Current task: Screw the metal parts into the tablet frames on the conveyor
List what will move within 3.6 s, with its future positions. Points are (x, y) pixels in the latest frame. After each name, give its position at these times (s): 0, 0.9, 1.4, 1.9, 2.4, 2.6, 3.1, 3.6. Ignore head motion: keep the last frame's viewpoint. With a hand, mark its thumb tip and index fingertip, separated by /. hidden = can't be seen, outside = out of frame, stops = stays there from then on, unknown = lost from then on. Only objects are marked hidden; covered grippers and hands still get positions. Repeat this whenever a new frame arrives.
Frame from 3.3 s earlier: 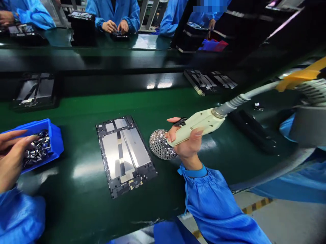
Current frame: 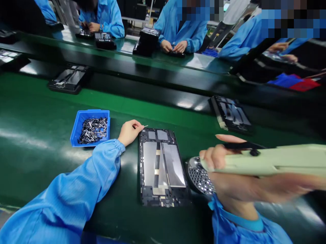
cream electric screwdriver: (270, 161) (159, 102) (155, 103) (286, 114) outside outside (296, 178) (269, 169)
black tablet frame with silver panels: (163, 167) (163, 167) (163, 167) (163, 167) (156, 160) (145, 125) (134, 89) (103, 87)
left hand: (143, 126)/(141, 129) (140, 128)/(144, 129) (141, 128)/(144, 130) (139, 126)/(141, 129) (169, 207)/(176, 186) (149, 149)/(159, 140) (144, 108)/(144, 102) (163, 120)/(163, 119)
right hand: (315, 179)/(218, 140) (157, 98)/(142, 102) (153, 100)/(141, 107) unknown

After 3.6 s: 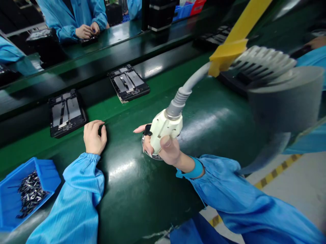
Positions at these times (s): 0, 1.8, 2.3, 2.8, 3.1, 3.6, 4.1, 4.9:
cream electric screwdriver: (164, 129) (194, 129) (198, 128) (230, 138) (221, 202) outside (106, 238) (193, 152)
black tablet frame with silver panels: (128, 82) (110, 92) (112, 113) (115, 142) (117, 167) (120, 169) stops
left hand: (104, 126)/(105, 124) (104, 92)/(100, 94) unknown
right hand: (162, 138)/(136, 133) (198, 138)/(163, 124) (199, 136)/(164, 121) (256, 149)/(175, 127) unknown

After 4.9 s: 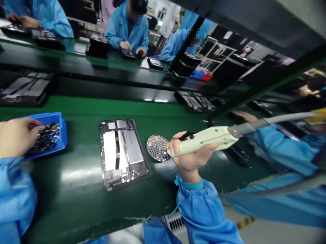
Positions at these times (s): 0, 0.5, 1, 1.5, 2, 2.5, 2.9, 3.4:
cream electric screwdriver: (204, 141) (196, 135) (195, 133) (196, 142) (191, 141) (126, 95) (104, 96) (97, 98)
small metal strip: hidden hidden (106, 115) (103, 114) (104, 122) (105, 124) (105, 123) (102, 124)
right hand: (216, 144)/(176, 136) (200, 136)/(172, 129) (198, 136)/(170, 131) (210, 146)/(176, 132) (206, 142)/(173, 131) (123, 86)/(110, 95) (98, 89)/(93, 97) (88, 89)/(90, 103)

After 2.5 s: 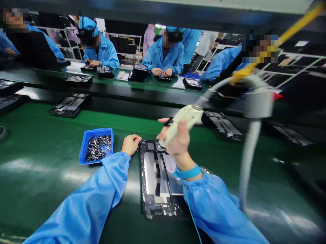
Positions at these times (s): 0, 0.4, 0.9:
cream electric screwdriver: (181, 124) (153, 120) (147, 121)
right hand: (183, 118)/(161, 121) (151, 115)/(141, 118) (144, 115)/(138, 123)

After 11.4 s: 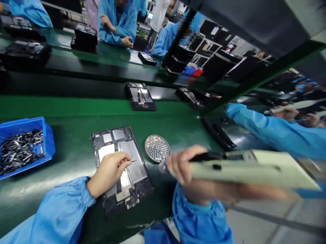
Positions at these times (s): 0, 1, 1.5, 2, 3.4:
cream electric screwdriver: hidden (195, 132) (189, 134) (184, 125) (89, 110)
small metal strip: (133, 161) (104, 134) (97, 129) (98, 134) (97, 134)
left hand: (129, 160)/(130, 163) (103, 136)/(99, 134) (96, 127)/(93, 132) (95, 134)/(95, 137) (93, 136)/(97, 138)

